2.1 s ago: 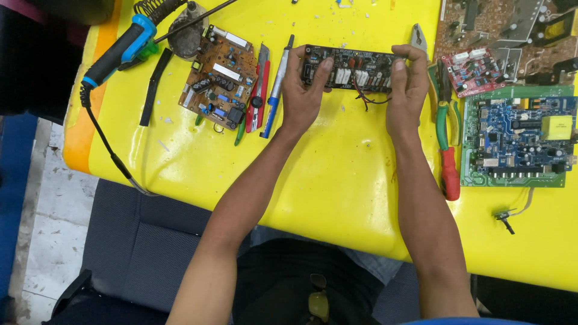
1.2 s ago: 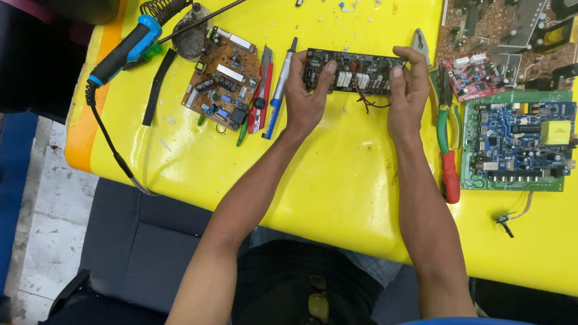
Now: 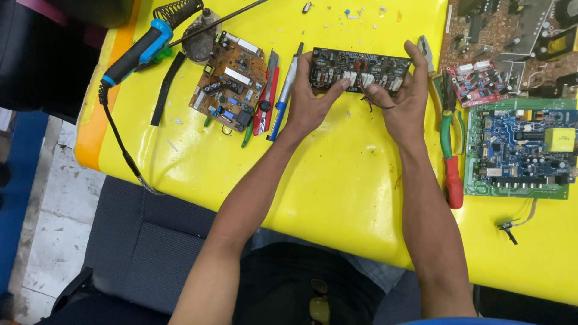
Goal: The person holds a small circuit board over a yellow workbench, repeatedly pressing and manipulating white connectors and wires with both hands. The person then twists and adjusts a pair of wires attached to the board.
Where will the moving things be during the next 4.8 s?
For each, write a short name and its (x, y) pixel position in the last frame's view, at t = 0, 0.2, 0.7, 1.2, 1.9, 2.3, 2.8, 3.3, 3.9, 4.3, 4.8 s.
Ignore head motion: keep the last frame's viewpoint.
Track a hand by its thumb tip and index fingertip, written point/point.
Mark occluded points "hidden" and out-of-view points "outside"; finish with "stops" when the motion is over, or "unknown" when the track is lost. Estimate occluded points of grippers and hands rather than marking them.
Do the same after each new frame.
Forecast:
left hand: (347, 79)/(325, 58) (349, 79)/(322, 57) (340, 75)/(326, 54) (340, 77)/(323, 50) (337, 72)/(313, 37) (338, 74)/(313, 44) (339, 73)/(316, 46) (341, 75)/(319, 48) (339, 74)/(317, 47) (337, 74)/(312, 46) (337, 75)/(316, 48)
right hand: (372, 83)/(407, 46) (379, 81)/(407, 44) (382, 80)/(407, 49) (385, 76)/(418, 43) (384, 78)/(417, 44) (379, 76)/(417, 42) (377, 79)/(418, 41) (378, 77)/(417, 42) (385, 76)/(416, 42) (393, 77)/(416, 41) (387, 76)/(414, 43)

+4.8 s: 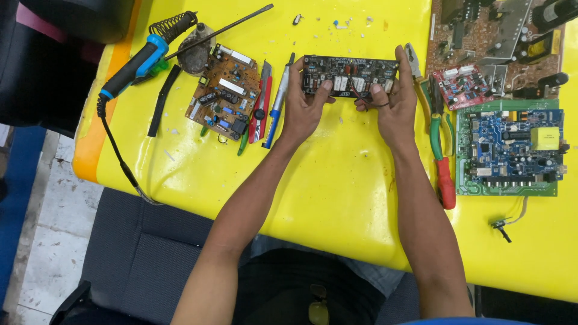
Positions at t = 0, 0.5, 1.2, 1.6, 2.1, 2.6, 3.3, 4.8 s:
left hand: (328, 83)/(307, 58) (327, 80)/(306, 57) (330, 81)/(318, 72) (334, 82)/(317, 73) (327, 80)/(311, 77) (328, 80)/(297, 63) (326, 79)/(300, 62) (328, 79)/(304, 50)
right hand: (375, 83)/(400, 51) (380, 83)/(402, 50) (378, 81)/(390, 60) (376, 81)/(392, 56) (377, 81)/(392, 55) (371, 83)/(384, 61) (370, 84)/(383, 63) (383, 81)/(399, 51)

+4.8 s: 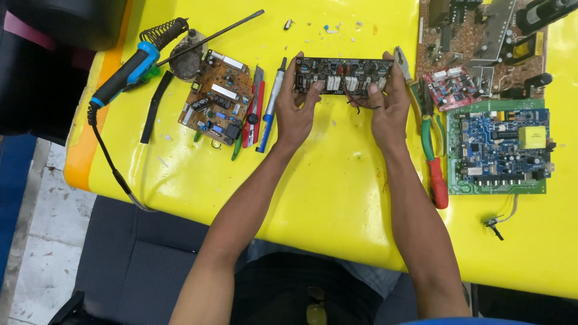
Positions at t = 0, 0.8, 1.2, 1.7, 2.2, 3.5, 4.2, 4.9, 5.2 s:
left hand: (320, 83)/(295, 55) (317, 86)/(299, 57) (321, 89)/(302, 58) (319, 87)/(304, 59) (312, 84)/(306, 60) (309, 83)/(301, 62) (306, 83)/(298, 65) stops

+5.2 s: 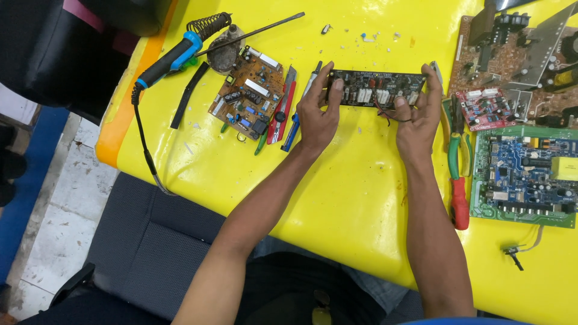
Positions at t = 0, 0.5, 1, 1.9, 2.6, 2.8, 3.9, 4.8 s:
left hand: (338, 87)/(332, 66) (336, 88)/(329, 71) (333, 88)/(327, 67) (338, 90)/(338, 75) (351, 91)/(334, 65) (354, 93)/(336, 67) (344, 94)/(332, 69) (338, 87)/(335, 58)

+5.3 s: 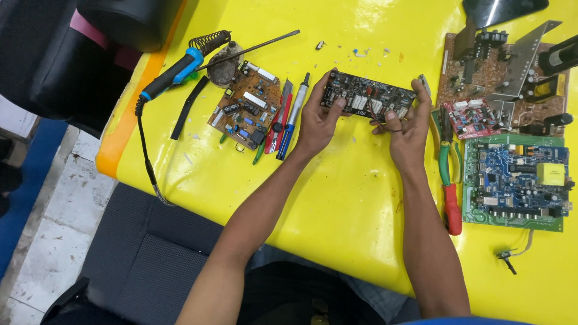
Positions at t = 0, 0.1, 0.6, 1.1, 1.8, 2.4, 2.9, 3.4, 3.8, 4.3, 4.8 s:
left hand: (337, 103)/(329, 74) (342, 103)/(331, 72) (337, 101)/(325, 72) (342, 104)/(329, 74) (346, 102)/(334, 82) (350, 102)/(337, 92) (351, 104)/(336, 96) (349, 107)/(334, 94) (339, 101)/(331, 82) (349, 109)/(340, 82) (346, 106)/(338, 79)
right hand: (394, 110)/(418, 79) (394, 111)/(416, 81) (393, 110)/(418, 78) (389, 109)/(416, 79) (393, 108)/(412, 89) (397, 107)/(408, 97) (394, 109)/(409, 96) (396, 109)/(410, 96) (400, 109)/(422, 82) (405, 108)/(429, 81) (404, 109)/(427, 83)

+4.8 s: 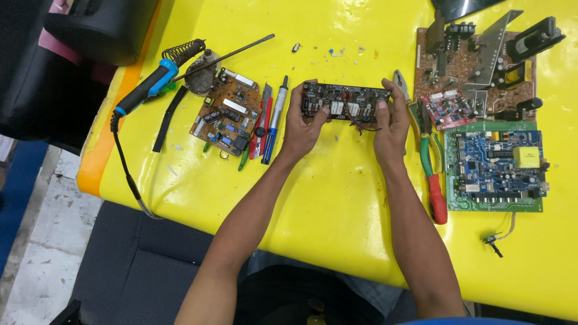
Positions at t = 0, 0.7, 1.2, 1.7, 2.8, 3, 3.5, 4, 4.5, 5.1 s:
left hand: (325, 106)/(315, 80) (325, 105)/(313, 75) (320, 106)/(311, 70) (318, 102)/(314, 72) (320, 103)/(305, 69) (317, 102)/(303, 69) (311, 99)/(302, 69) (306, 98)/(302, 70) (321, 106)/(307, 71) (323, 105)/(312, 74)
right hand: (382, 105)/(401, 78) (372, 106)/(396, 76) (378, 101)/(404, 72) (375, 101)/(399, 71) (371, 113)/(396, 73) (376, 112)/(392, 77) (387, 109)/(392, 74) (383, 109)/(390, 78) (376, 107)/(389, 84) (379, 104)/(394, 84)

